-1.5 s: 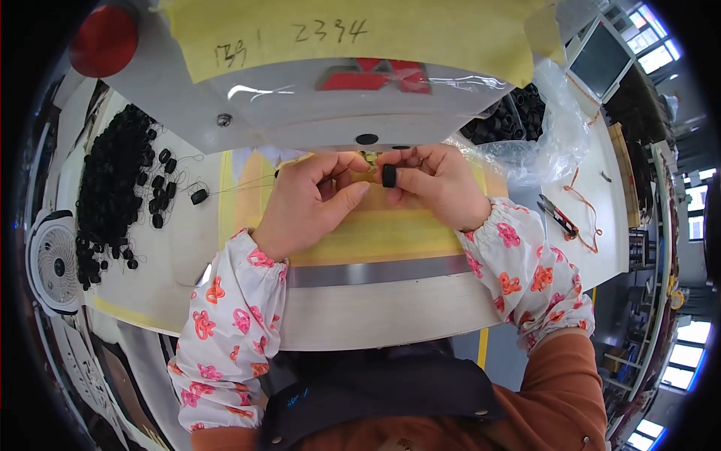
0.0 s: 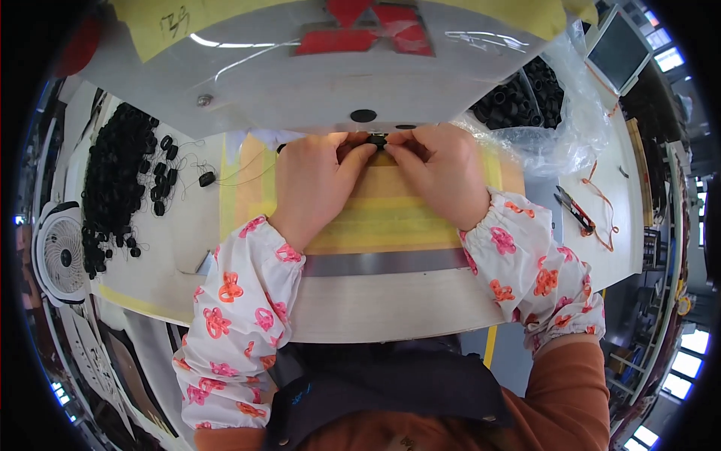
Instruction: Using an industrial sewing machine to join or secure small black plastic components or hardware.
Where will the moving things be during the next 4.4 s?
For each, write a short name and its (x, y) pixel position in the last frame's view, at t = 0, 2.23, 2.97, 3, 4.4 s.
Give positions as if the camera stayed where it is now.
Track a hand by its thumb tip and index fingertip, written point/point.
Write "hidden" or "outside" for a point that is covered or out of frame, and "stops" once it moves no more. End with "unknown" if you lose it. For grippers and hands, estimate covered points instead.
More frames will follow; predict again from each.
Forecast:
small black loop: (377, 141) (208, 224) stops
small black loop: hidden hidden (394, 150) (384, 148) (380, 142)
left hand: (365, 148)/(357, 138) (388, 200)/(397, 187) (391, 150)/(384, 149) (381, 152)/(376, 146) (368, 141)/(358, 141)
right hand: (398, 147)/(402, 142) (394, 155)/(404, 144) (408, 163)/(402, 158) (402, 158)/(396, 154) (400, 138)/(408, 133)

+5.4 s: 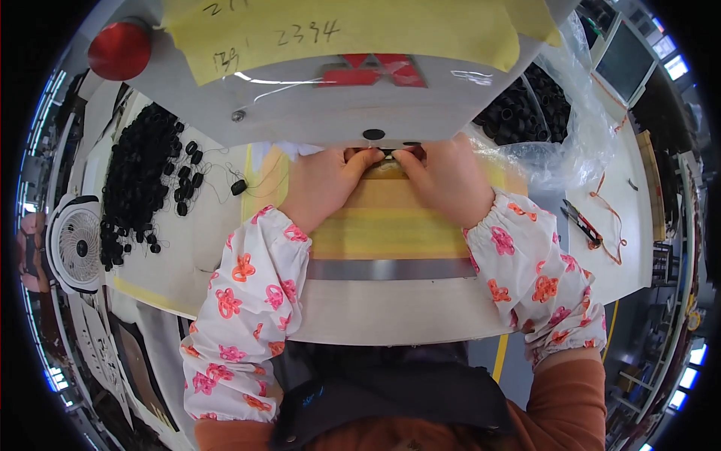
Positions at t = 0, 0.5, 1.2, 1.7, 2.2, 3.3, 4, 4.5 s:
small black loop: (386, 152) (392, 138) (281, 181) (289, 178) stops
left hand: (378, 153)/(366, 152) (386, 145)/(377, 141) (278, 186)/(281, 184) (286, 280)/(274, 268) (293, 289)/(282, 271) (293, 200)/(272, 170) (254, 169)/(244, 148) (367, 168)/(364, 148)

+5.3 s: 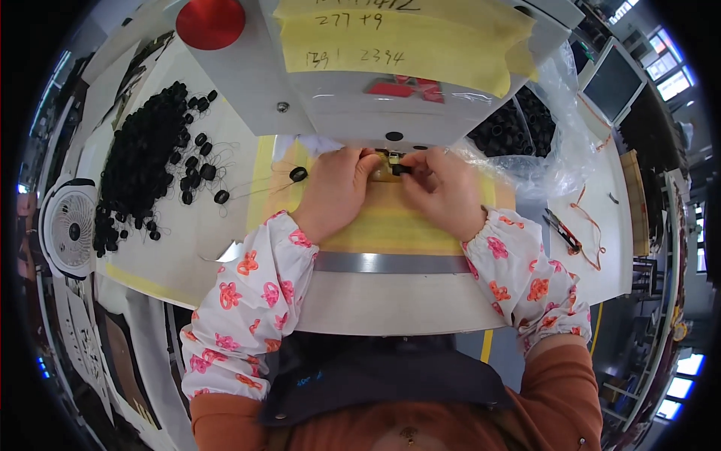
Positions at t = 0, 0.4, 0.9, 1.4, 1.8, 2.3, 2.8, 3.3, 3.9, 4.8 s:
small black loop: (401, 169) (404, 173) (391, 183) (391, 172) (395, 160) (395, 157) (390, 157) (391, 159) stops
left hand: (378, 157)/(369, 157) (408, 186)/(386, 178) (401, 190)/(389, 183) (387, 180)/(380, 175) (384, 166)/(379, 158) (391, 170)/(382, 161) (384, 164)/(377, 158) stops
right hand: (408, 175)/(413, 164) (408, 185)/(403, 165) (405, 194)/(392, 172) (395, 184)/(399, 167) (400, 168)/(407, 157) (420, 158)/(419, 153) (407, 159)/(411, 154) (408, 161)/(411, 158) (409, 163)/(416, 162) (406, 162)/(415, 163)

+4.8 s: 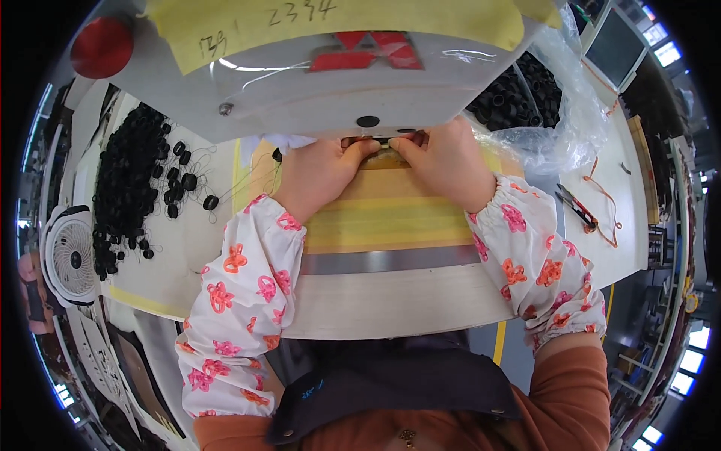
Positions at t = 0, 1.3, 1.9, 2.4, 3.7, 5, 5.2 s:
small black loop: (383, 142) hidden (219, 193) stops
small black loop: hidden (389, 153) (376, 148) (378, 141) (375, 136) (282, 155) (285, 157)
left hand: (370, 143)/(362, 141) (377, 153)/(381, 149) (372, 159)/(371, 142) (372, 149)/(363, 145) (368, 138)/(352, 141) (273, 151)/(269, 148) (351, 162)/(344, 141)
right hand: (399, 140)/(409, 140) (393, 158)/(393, 154) (384, 148)/(389, 147) (396, 140)/(403, 137) (393, 135)/(404, 130) (465, 63)/(471, 56) (452, 56)/(457, 45)

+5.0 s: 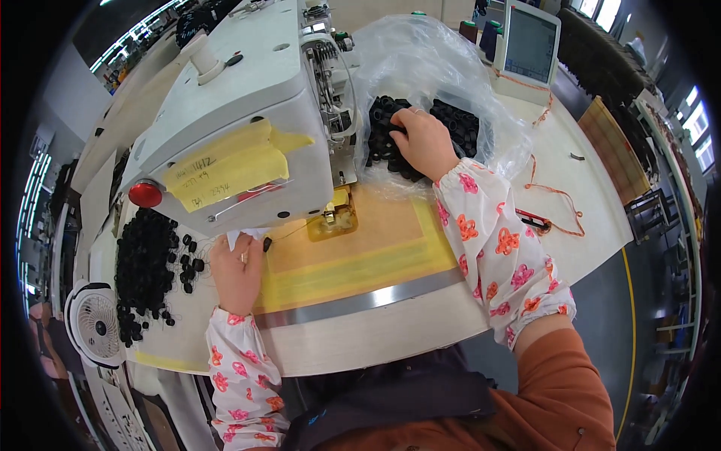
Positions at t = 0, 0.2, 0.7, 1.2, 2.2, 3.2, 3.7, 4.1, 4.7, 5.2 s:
small black loop: (267, 244) (260, 247) (244, 255) (228, 263) stops
small black loop: hidden hidden (337, 221) (334, 242) (336, 220) (338, 217) (340, 213) (339, 212) (283, 229) hidden
left hand: (258, 242)/(255, 240) (317, 241)/(309, 226) (316, 227)/(306, 223) (340, 243)/(332, 237) (333, 229)/(327, 223) (329, 221)/(326, 217) (329, 220)/(327, 221) (335, 219)/(328, 215) (338, 213)/(330, 211) (352, 249)/(352, 244)
right hand: (391, 133)/(395, 125) (384, 128)/(386, 117) (347, 221)/(340, 209) (344, 250)/(330, 232) (344, 224)/(344, 213) (347, 212)/(351, 210) (349, 213)/(355, 209) (351, 210)/(355, 204) (357, 199)/(368, 195) (356, 227)/(358, 217)

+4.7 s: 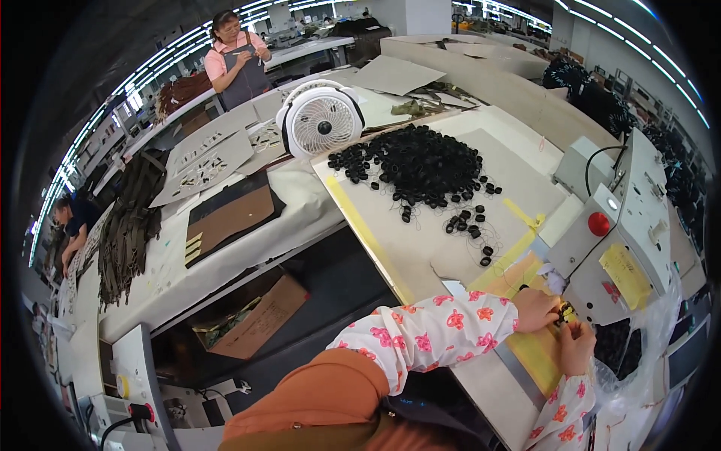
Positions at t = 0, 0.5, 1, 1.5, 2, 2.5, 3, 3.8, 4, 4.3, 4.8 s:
small black loop: hidden hidden (546, 347) (548, 329) (551, 324) (550, 337) (556, 323) stops
left hand: (555, 322)/(552, 315) (543, 347)/(544, 344) (559, 327)/(561, 326) (544, 328)/(548, 323) (544, 323)/(545, 319) (544, 336)/(552, 328) (549, 324)/(544, 318) (553, 321)/(547, 316) (555, 320)/(545, 313) (552, 320)/(540, 313) (549, 317)/(543, 313)
right hand: (565, 328)/(569, 334) (552, 340)/(557, 337) (543, 350)/(549, 345) (551, 331)/(554, 332) (553, 331)/(557, 331) (554, 342)/(552, 345) (558, 330)/(563, 328) stops

